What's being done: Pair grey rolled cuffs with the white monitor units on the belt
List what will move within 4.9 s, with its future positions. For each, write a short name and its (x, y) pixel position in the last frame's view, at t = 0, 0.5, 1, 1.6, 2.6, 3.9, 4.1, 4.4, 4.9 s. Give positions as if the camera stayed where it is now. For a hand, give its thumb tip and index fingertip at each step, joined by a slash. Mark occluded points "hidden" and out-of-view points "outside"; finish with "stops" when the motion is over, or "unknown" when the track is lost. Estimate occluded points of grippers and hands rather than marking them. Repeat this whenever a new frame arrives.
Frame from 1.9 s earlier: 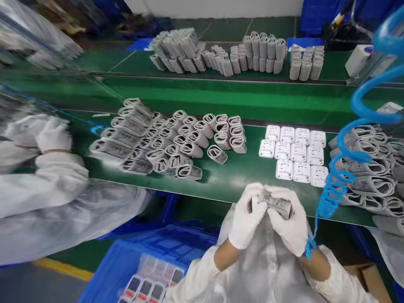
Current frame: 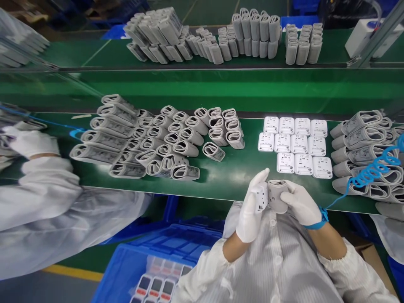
grey rolled cuff: (278, 196) (276, 196) (277, 192) (275, 207) (261, 206) (252, 168) (263, 128) (273, 96) (293, 96)
white monitor unit: (261, 198) (263, 199) (265, 200) (266, 200) (265, 194) (242, 168) (255, 120) (275, 86) (295, 85)
left hand: (250, 189)/(264, 172) (256, 201)/(266, 174) unknown
right hand: (278, 195)/(269, 184) (270, 198)/(268, 186) (266, 198)/(269, 183) (269, 213)/(258, 198) (268, 199)/(260, 184) (256, 164)/(254, 162) (270, 117)/(271, 113) (278, 84)/(276, 83) (233, 139)/(226, 128)

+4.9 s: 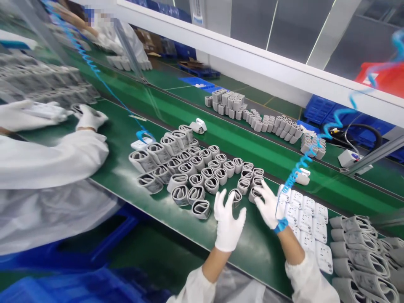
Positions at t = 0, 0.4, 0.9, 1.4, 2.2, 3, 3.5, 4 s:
grey rolled cuff: (234, 198) (233, 201) (236, 205) (242, 214) (244, 213) (241, 203) stops
grey rolled cuff: (255, 195) (243, 210) (241, 217) (245, 232) (252, 230) (281, 253) (291, 258) (280, 258)
white monitor unit: (278, 208) (278, 208) (278, 208) (278, 208) (278, 208) (278, 208) (269, 211) (259, 226)
grey rolled cuff: (258, 183) (249, 197) (249, 200) (247, 194) (250, 196) stops
grey rolled cuff: (258, 173) (258, 173) (247, 189) (250, 184) stops
left hand: (241, 208)/(237, 194) (245, 209)/(242, 195) (245, 219)/(245, 206) (253, 241)/(251, 217) (239, 231)/(246, 209) (268, 225)/(272, 211) (265, 216)/(268, 201) (259, 230)/(255, 213)
right hand: (258, 197)/(255, 185) (250, 217)/(244, 204) (250, 207)/(247, 202) (256, 204)/(253, 197) (248, 235)/(252, 218) (293, 256)/(291, 232) (300, 257)/(300, 238) (277, 270)/(281, 241)

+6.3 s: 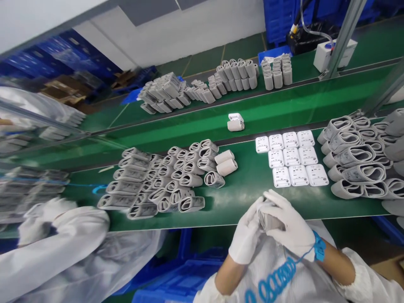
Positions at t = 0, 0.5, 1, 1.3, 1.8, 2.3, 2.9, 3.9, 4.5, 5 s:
grey rolled cuff: (270, 221) (271, 224) (268, 211) (271, 211) (256, 214) (242, 188) (248, 193) (302, 107) stops
white monitor unit: (260, 215) (261, 219) (260, 208) (261, 206) (255, 199) (251, 194) (239, 196) (301, 97) stops
grey rolled cuff: (227, 167) (227, 167) (227, 167) (227, 167) (227, 167) (227, 167) (227, 167) (227, 167) (243, 184) (243, 183)
grey rolled cuff: (225, 157) (225, 157) (225, 157) (225, 157) (225, 157) (225, 157) (225, 157) (223, 158) (253, 176) (282, 180)
left hand: (261, 216)/(264, 198) (275, 218)/(272, 208) (265, 204)/(263, 198) (264, 205)/(263, 199) (262, 200)/(263, 196) unknown
right hand: (271, 230)/(257, 212) (271, 239)/(258, 210) (271, 205)/(265, 187) (267, 203)/(263, 188) (259, 202)/(259, 187) (260, 191)/(261, 175) (249, 185)/(248, 185) (223, 160)/(218, 150) (252, 186)/(251, 170) (285, 178)/(276, 167)

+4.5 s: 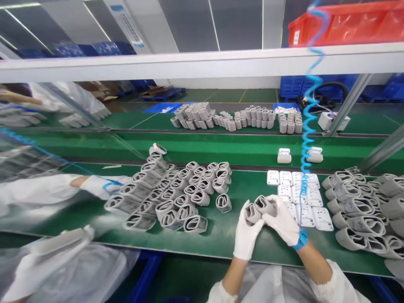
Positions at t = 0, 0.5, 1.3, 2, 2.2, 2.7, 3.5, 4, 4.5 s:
grey rolled cuff: (252, 214) (254, 213) (242, 186) stops
grey rolled cuff: (266, 206) (297, 216) (306, 207) (305, 208) (305, 207) (297, 205) (285, 189) hidden hidden
white monitor unit: (273, 178) (273, 178) (273, 178) (268, 181) (269, 181) (267, 180) (269, 183) (278, 188) (272, 188)
left hand: (263, 218)/(250, 202) (261, 213)/(253, 200) (266, 193)/(267, 182) (265, 184)/(263, 172) (267, 188)/(266, 176) (268, 183)/(264, 172) (266, 175)/(266, 179) (280, 185)/(283, 178) (267, 178)/(273, 174)
right hand: (264, 217)/(264, 200) (300, 213)/(289, 202) (307, 212)/(297, 197) (311, 204)/(297, 192) (311, 206)/(300, 194) (307, 203)/(299, 200) (284, 188)/(285, 178) unknown

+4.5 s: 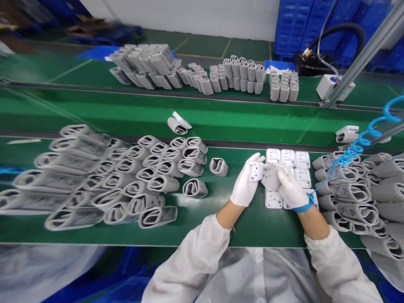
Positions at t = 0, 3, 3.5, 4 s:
grey rolled cuff: hidden (244, 191) (268, 184) (270, 169)
white monitor unit: (256, 172) (254, 177) (270, 172) (271, 161)
left hand: (250, 160)/(259, 154) (269, 179)/(269, 177) (266, 183)/(267, 174) (265, 171)/(263, 160)

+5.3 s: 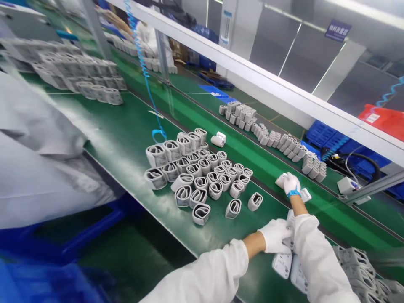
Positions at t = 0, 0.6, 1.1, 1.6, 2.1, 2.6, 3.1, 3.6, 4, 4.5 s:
grey rolled cuff: (255, 202) (267, 204) (300, 288) (285, 280) (293, 252) (294, 234) (293, 234) (294, 232) (295, 232) (292, 237)
grey rolled cuff: (282, 182) (325, 208) stops
white monitor unit: (285, 176) (327, 203) stops
white monitor unit: (282, 263) (281, 265) (273, 266) (264, 257) (277, 235) (290, 222) (289, 220) (291, 224) stops
left hand: (291, 253)/(293, 239) (286, 249)/(294, 236) (266, 285)/(280, 258) (270, 271)/(267, 242) (283, 227)/(278, 226) (292, 220)/(294, 212) (291, 218)/(297, 211) (294, 231)/(299, 215) (293, 223)/(293, 210) (296, 234)/(295, 226)
right hand: (274, 172)/(276, 166) (266, 210)/(268, 193) (294, 292)/(301, 278) (281, 287)/(286, 259) (303, 258)/(295, 239) (299, 233)/(294, 221) (296, 232)/(291, 221) (289, 235)/(290, 223) (288, 233)/(294, 220) (287, 244)/(287, 226)

